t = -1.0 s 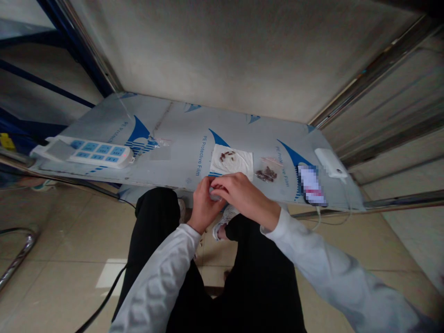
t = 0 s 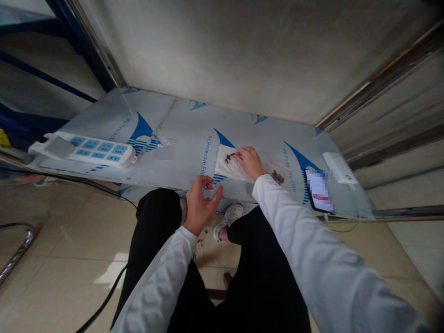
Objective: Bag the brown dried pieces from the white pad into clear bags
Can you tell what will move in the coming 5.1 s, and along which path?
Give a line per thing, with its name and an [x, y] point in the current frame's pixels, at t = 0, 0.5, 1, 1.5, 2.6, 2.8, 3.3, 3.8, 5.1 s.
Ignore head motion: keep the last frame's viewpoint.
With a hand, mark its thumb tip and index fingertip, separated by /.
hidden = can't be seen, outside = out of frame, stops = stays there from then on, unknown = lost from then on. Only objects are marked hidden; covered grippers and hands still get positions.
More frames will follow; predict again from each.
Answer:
small clear zip bag: [210, 192] [208, 192] [210, 193] [215, 204] [235, 217] [238, 218] [235, 216] [238, 213] [247, 205]
left hand: [219, 188]/[212, 183] [216, 186]/[209, 182] [219, 188]/[211, 182] [221, 203]/[218, 193] [234, 206]/[233, 205] [234, 206]/[232, 208] [235, 206]/[233, 207] [235, 209]/[235, 206] [229, 191]/[233, 195]
right hand: [236, 156]/[235, 156] [233, 155]/[231, 156] [228, 154]/[224, 150] [213, 205]/[210, 200] [239, 211]/[236, 208] [245, 212]/[245, 211] [242, 213]/[241, 212] [245, 208]/[243, 208] [251, 192]/[246, 192]

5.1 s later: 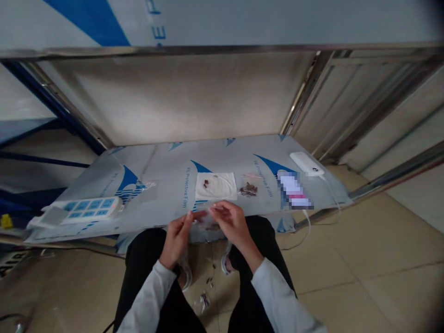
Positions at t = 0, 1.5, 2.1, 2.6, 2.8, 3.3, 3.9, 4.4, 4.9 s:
small clear zip bag: [202, 222] hidden [250, 185] stops
small clear zip bag: [148, 191] [200, 183] [211, 195] [224, 204] [226, 206] [216, 207] [212, 202] [197, 208] [196, 208]
left hand: [192, 214]/[202, 216] [199, 188]/[195, 182] [211, 190]/[212, 199] [226, 210]/[218, 209] [218, 207]/[219, 210] [208, 202]/[208, 206] [223, 215]/[217, 186] [205, 204]/[193, 197] [204, 204]/[194, 200]
right hand: [209, 209]/[209, 211] [210, 186]/[207, 188] [212, 187]/[207, 187] [243, 188]/[235, 186] [237, 192]/[231, 192] [220, 196]/[217, 192] [210, 198]/[208, 199] [225, 175]/[221, 173] [213, 176]/[212, 177]

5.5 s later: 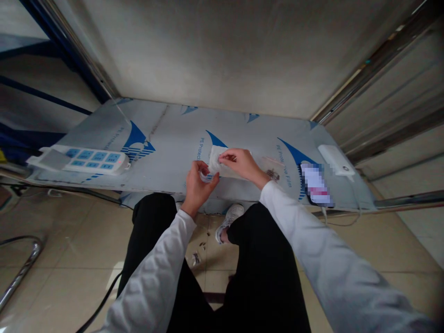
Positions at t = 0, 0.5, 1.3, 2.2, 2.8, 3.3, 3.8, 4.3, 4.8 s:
small clear zip bag: [207, 177] [198, 177] [197, 176] [198, 179] [200, 178] [202, 181] [216, 186] [220, 189] [221, 195]
brown dried pieces: [220, 159] [220, 158] [222, 160] [200, 178] hidden hidden [217, 192] hidden hidden
left hand: [216, 175]/[206, 170] [207, 173]/[196, 169] [205, 174]/[195, 168] [207, 180]/[199, 173] [208, 175]/[198, 171] [209, 180]/[201, 173] [213, 181]/[211, 176] [215, 183]/[215, 183] [221, 187]/[221, 185]
right hand: [218, 162]/[216, 162] [217, 160]/[217, 161] [223, 158]/[219, 155] [198, 182]/[193, 183] [224, 164]/[225, 164] [202, 180]/[204, 182] [225, 180]/[225, 179] [222, 183]/[222, 185] [224, 188]/[226, 189]

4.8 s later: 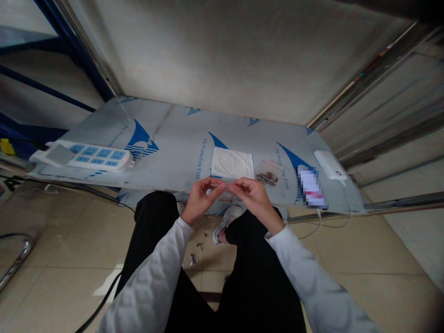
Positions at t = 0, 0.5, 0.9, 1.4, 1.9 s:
small clear zip bag: [225, 193] [230, 198] [243, 193] [269, 170] hidden
left hand: [225, 186]/[225, 184] [231, 191]/[230, 190] [229, 187]/[233, 194] [231, 195]/[230, 200] [233, 248]/[230, 255]
right hand: [229, 186]/[229, 188] [232, 191]/[232, 195] [255, 187]/[256, 189] [269, 164]/[276, 158] unknown

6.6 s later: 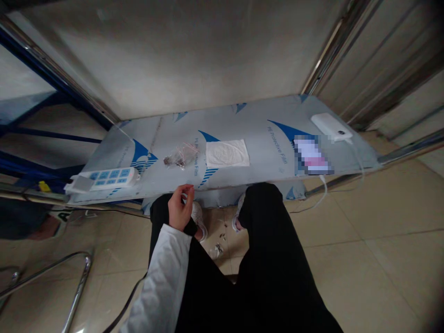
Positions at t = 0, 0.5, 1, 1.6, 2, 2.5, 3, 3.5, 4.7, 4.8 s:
small clear zip bag: [186, 154] [186, 154] [184, 152] [185, 159] [194, 165] [211, 179] [228, 196] [238, 175] [213, 148] [212, 147]
left hand: [193, 190]/[192, 187] [190, 182]/[190, 180] [181, 156]/[179, 157] [197, 167]/[197, 167] [203, 169]/[204, 170] [210, 176]/[210, 180] [221, 192]/[219, 196] [221, 185]/[223, 190] [177, 163]/[178, 165] [180, 154]/[177, 155]

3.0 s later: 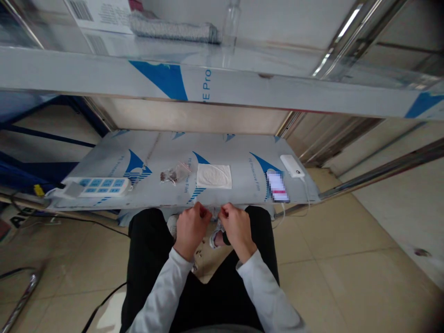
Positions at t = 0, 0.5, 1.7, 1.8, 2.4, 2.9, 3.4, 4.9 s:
small clear zip bag: [214, 216] [224, 203] [204, 172] [204, 171] [238, 171] hidden hidden [246, 170]
small clear zip bag: [182, 172] [182, 172] [182, 172] [182, 172] [183, 170] [182, 170] [180, 172] [214, 213]
left hand: [208, 211]/[206, 214] [210, 207]/[211, 210] [172, 180]/[171, 182] [174, 172]/[171, 172] [181, 172]/[173, 173] [175, 172]/[170, 174] [172, 173]/[171, 174] [214, 213]/[213, 215]
right hand: [222, 211]/[220, 213] [214, 229]/[217, 187] [215, 176]/[210, 174] [211, 174]/[208, 174] [232, 175]/[236, 163] [222, 175]/[221, 167] [210, 171]/[209, 176] [219, 208]/[215, 211]

